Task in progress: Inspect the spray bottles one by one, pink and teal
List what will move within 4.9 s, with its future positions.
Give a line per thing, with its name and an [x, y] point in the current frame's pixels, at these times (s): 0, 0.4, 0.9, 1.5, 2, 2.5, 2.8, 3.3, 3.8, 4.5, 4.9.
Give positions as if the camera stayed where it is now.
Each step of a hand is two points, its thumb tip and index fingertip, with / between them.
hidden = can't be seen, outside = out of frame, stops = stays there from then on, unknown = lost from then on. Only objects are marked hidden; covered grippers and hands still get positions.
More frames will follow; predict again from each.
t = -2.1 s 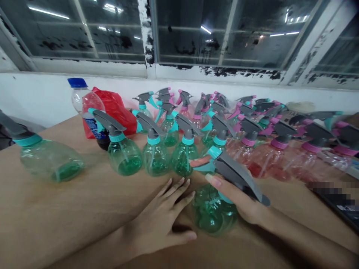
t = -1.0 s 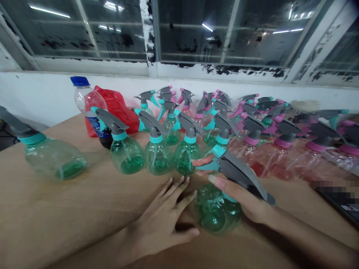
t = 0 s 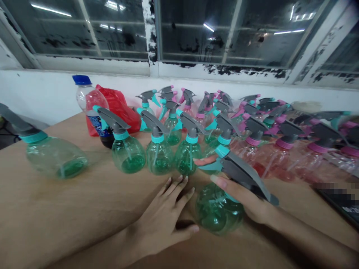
right hand: [212, 180]/[203, 167] [211, 181]/[203, 167] [211, 179]/[203, 163] [213, 179]/[207, 176] [210, 181]/[202, 169] [211, 182]/[203, 168] [211, 182]/[202, 167] [211, 184]/[202, 165] [209, 184]/[201, 164] [211, 183]/[203, 169] [210, 182]/[203, 168]

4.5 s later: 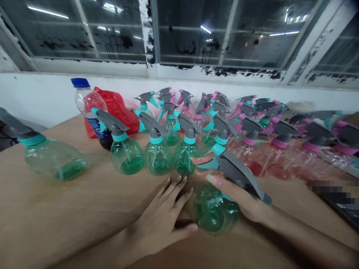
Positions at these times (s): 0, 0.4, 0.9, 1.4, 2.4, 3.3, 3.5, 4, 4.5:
green spray bottle with teal and grey trigger: [219, 200] [219, 201] [219, 202] [220, 202] [220, 199] [132, 213] [76, 217] [76, 174] [89, 155]
green spray bottle with teal and grey trigger: [125, 150] [125, 150] [125, 150] [125, 150] [125, 150] [125, 150] [125, 150] [125, 150] [124, 158]
left hand: [198, 229]/[195, 190] [197, 229]/[194, 190] [198, 230]/[193, 191] [197, 229]/[193, 191] [196, 228]/[193, 190] [154, 241]/[139, 190] [104, 232]/[92, 197] [86, 179]/[72, 163] [97, 166]/[80, 149]
right hand: [208, 182]/[200, 169] [207, 181]/[200, 168] [207, 182]/[200, 164] [207, 182]/[200, 164] [207, 178]/[202, 161] [113, 195]/[117, 167] [33, 210]/[53, 168] [66, 142]/[71, 133] [100, 130]/[111, 121]

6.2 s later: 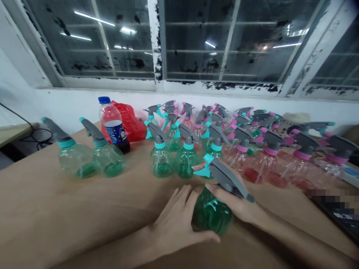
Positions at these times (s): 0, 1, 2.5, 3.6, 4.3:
left hand: [221, 247]/[205, 189] [204, 241]/[197, 189] [204, 234]/[197, 190] [203, 233]/[196, 193] [202, 233]/[196, 194]
right hand: [208, 186]/[197, 171] [206, 181]/[203, 182] [205, 179]/[199, 168] stops

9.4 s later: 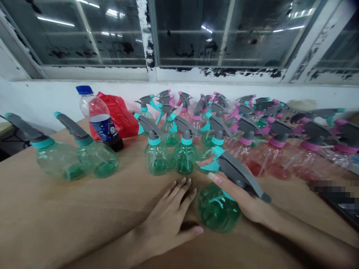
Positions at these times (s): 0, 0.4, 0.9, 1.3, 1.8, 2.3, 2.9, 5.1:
green spray bottle with teal and grey trigger: [222, 200] [219, 205] [183, 217] [118, 218] [122, 169] [128, 153] stops
green spray bottle with teal and grey trigger: [157, 154] [157, 154] [157, 154] [157, 154] [157, 154] [155, 158] [181, 212] [231, 209]
left hand: [204, 232]/[196, 190] [208, 236]/[202, 192] [189, 256]/[181, 199] [126, 230]/[120, 199] [119, 171]/[113, 156] [126, 159]/[116, 143] [182, 254]/[171, 195] [197, 222]/[195, 187]
right hand: [211, 177]/[206, 170] [208, 182]/[203, 172] [170, 196]/[164, 178] [77, 214]/[100, 153] [132, 136]/[138, 119] [142, 133]/[144, 120] [157, 194]/[160, 167] [218, 193]/[203, 171]

